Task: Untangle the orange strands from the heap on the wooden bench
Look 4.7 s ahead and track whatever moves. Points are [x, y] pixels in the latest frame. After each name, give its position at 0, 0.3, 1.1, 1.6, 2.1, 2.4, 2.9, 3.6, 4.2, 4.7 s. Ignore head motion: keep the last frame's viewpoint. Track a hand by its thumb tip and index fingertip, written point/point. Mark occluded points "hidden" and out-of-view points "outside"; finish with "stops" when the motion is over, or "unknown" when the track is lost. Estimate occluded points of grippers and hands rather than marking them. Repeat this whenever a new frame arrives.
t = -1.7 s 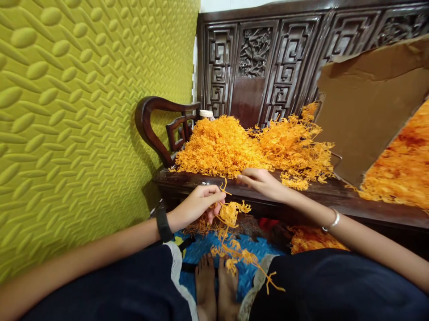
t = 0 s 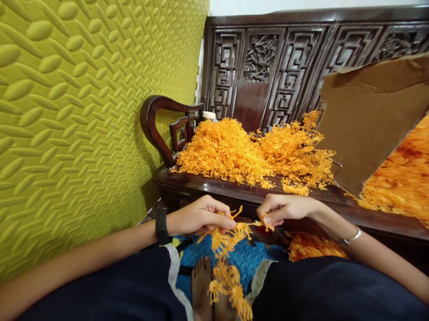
tangled orange branching strand: [225, 250] [227, 245] [226, 238] [210, 236] [223, 222] [208, 224] [193, 208] [201, 218] [237, 206] [229, 203]
small orange tuft: [267, 223] [263, 218] [260, 205] [273, 193] hidden hidden hidden hidden hidden hidden
left hand: [236, 225]/[221, 234] [236, 230]/[224, 238] [235, 222]/[220, 231] [221, 203]/[207, 215] [219, 189]/[213, 201] [216, 185]/[211, 195] [194, 175]/[194, 188] [201, 185]/[205, 196] [218, 178]/[224, 194] [212, 174]/[220, 180]
right hand: [264, 225]/[275, 232] [262, 219]/[270, 226] [260, 204]/[266, 214] [271, 191]/[273, 201] [263, 171]/[272, 179] [258, 174]/[256, 172] [242, 211]/[242, 212] unknown

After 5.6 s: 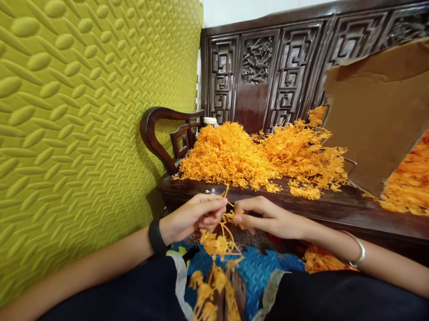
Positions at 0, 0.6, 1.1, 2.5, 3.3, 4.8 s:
tangled orange branching strand: [217, 254] [202, 232] [207, 227] [214, 258] [220, 263] [202, 270]
left hand: [229, 203]/[217, 219] [201, 195]/[190, 211] [205, 184]/[202, 198] [240, 222]/[222, 234] [249, 221]/[229, 234] [235, 236]/[208, 238]
right hand: [237, 222]/[247, 231] [276, 192]/[284, 200] [260, 173]/[263, 173] [249, 237]/[254, 247] [261, 237]/[263, 252] [252, 249]/[255, 267]

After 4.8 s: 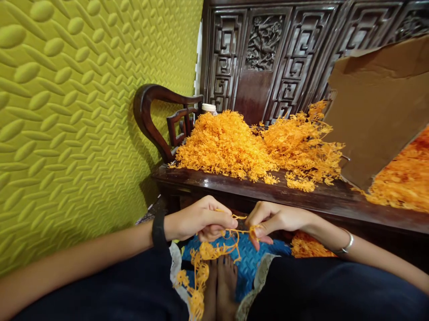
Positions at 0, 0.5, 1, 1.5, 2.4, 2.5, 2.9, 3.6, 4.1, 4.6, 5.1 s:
tangled orange branching strand: [204, 259] [211, 253] [223, 240] [212, 251] [211, 230] [212, 230] [215, 231] [223, 235] [218, 242] [206, 261] [212, 258]
small orange tuft: hidden hidden hidden hidden hidden hidden hidden [232, 194] [235, 198] [252, 192] hidden
left hand: [240, 226]/[211, 228] [241, 222]/[218, 228] [240, 204]/[233, 202] [243, 229]/[234, 242] [221, 191]/[222, 200] [221, 189]/[221, 197] [227, 186]/[226, 195] [232, 184]/[228, 196] [241, 215]/[235, 218] [236, 230]/[218, 240] [239, 221]/[224, 236]
right hand: [254, 238]/[255, 254] [256, 236]/[260, 251] [248, 211]/[250, 224] [250, 228]/[261, 243] [263, 178]/[261, 172] [265, 177]/[265, 168] [241, 196]/[245, 205] [234, 207]/[238, 204] [236, 205]/[239, 203] [247, 193]/[251, 208] [275, 165]/[270, 162]

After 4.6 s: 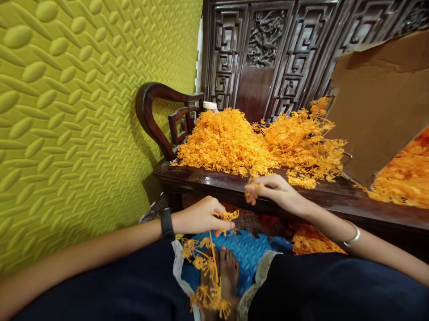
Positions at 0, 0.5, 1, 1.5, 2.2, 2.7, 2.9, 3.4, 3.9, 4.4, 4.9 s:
tangled orange branching strand: [208, 254] [214, 252] [216, 255] [212, 257] [219, 261] [219, 231] [211, 228] [213, 224] [205, 217] [211, 224] [209, 237]
left hand: [237, 225]/[220, 235] [240, 217]/[225, 231] [242, 224]/[225, 230] [233, 237]/[221, 240] [245, 249]/[231, 247] [227, 191]/[220, 204] [225, 187]/[221, 198] [218, 172]/[216, 185] [205, 164]/[207, 172] [219, 174]/[221, 183] [234, 187]/[228, 201]
right hand: [248, 189]/[252, 203] [276, 162]/[272, 159] [237, 229]/[237, 217] [247, 239]/[260, 240] [273, 248]/[290, 249] [259, 169]/[265, 179] [255, 163]/[254, 164] [230, 190]/[235, 203] [231, 198]/[236, 199] [218, 212]/[223, 209] [224, 220]/[242, 229]

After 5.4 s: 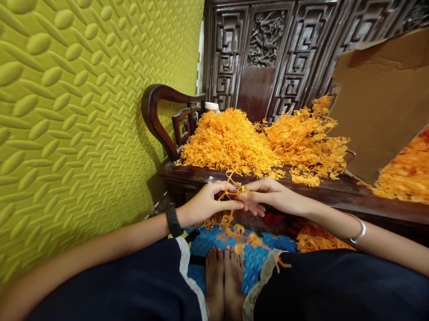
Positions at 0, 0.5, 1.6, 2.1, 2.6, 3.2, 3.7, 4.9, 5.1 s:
tangled orange branching strand: [233, 225] [232, 226] [221, 244] [221, 241] [236, 221] [236, 209] [239, 204] [231, 218] [231, 226]
small orange tuft: [241, 192] [242, 197] [262, 229] [281, 222] hidden hidden hidden hidden hidden
left hand: [243, 206]/[243, 203] [240, 192]/[237, 207] [256, 230]/[233, 245] [246, 223]/[218, 236] [232, 184]/[235, 199] [229, 177]/[238, 181] [232, 174]/[242, 173] [242, 212]/[241, 209] [245, 215]/[242, 216]
right hand: [243, 197]/[249, 211] [243, 205]/[243, 213] [271, 239]/[288, 241] [291, 234]/[305, 238] [272, 171]/[278, 176] [273, 168]/[278, 174] [259, 171]/[261, 179] [250, 192]/[234, 193] [250, 194]/[244, 199]

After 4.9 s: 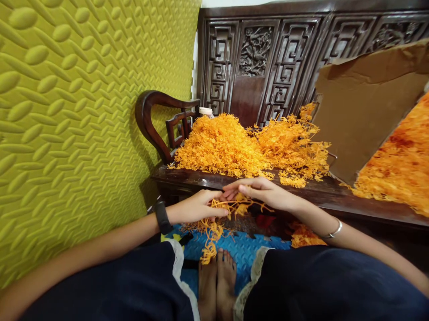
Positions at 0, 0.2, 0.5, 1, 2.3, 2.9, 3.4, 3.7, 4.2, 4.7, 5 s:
tangled orange branching strand: [220, 218] [220, 227] [209, 228] [208, 230] [202, 237] [212, 215] [206, 220] [202, 220] [204, 220] [204, 223] [203, 225]
left hand: [230, 213]/[230, 210] [234, 216]/[232, 216] [239, 213]/[234, 204] [237, 208]/[236, 207] [226, 220]/[220, 224] [226, 197]/[225, 201] [227, 205]/[219, 204] [226, 206]/[225, 201] [223, 208]/[231, 205] [230, 215]/[232, 213] [229, 210]/[225, 220]
right hand: [237, 194]/[223, 195] [238, 196]/[233, 200] [231, 200]/[222, 204] [226, 197]/[220, 198] [276, 195]/[276, 198] [235, 171]/[236, 181] [227, 204]/[230, 204] [227, 196]/[232, 195] [235, 198]/[238, 200] [228, 208]/[236, 203] [232, 214]/[240, 213]

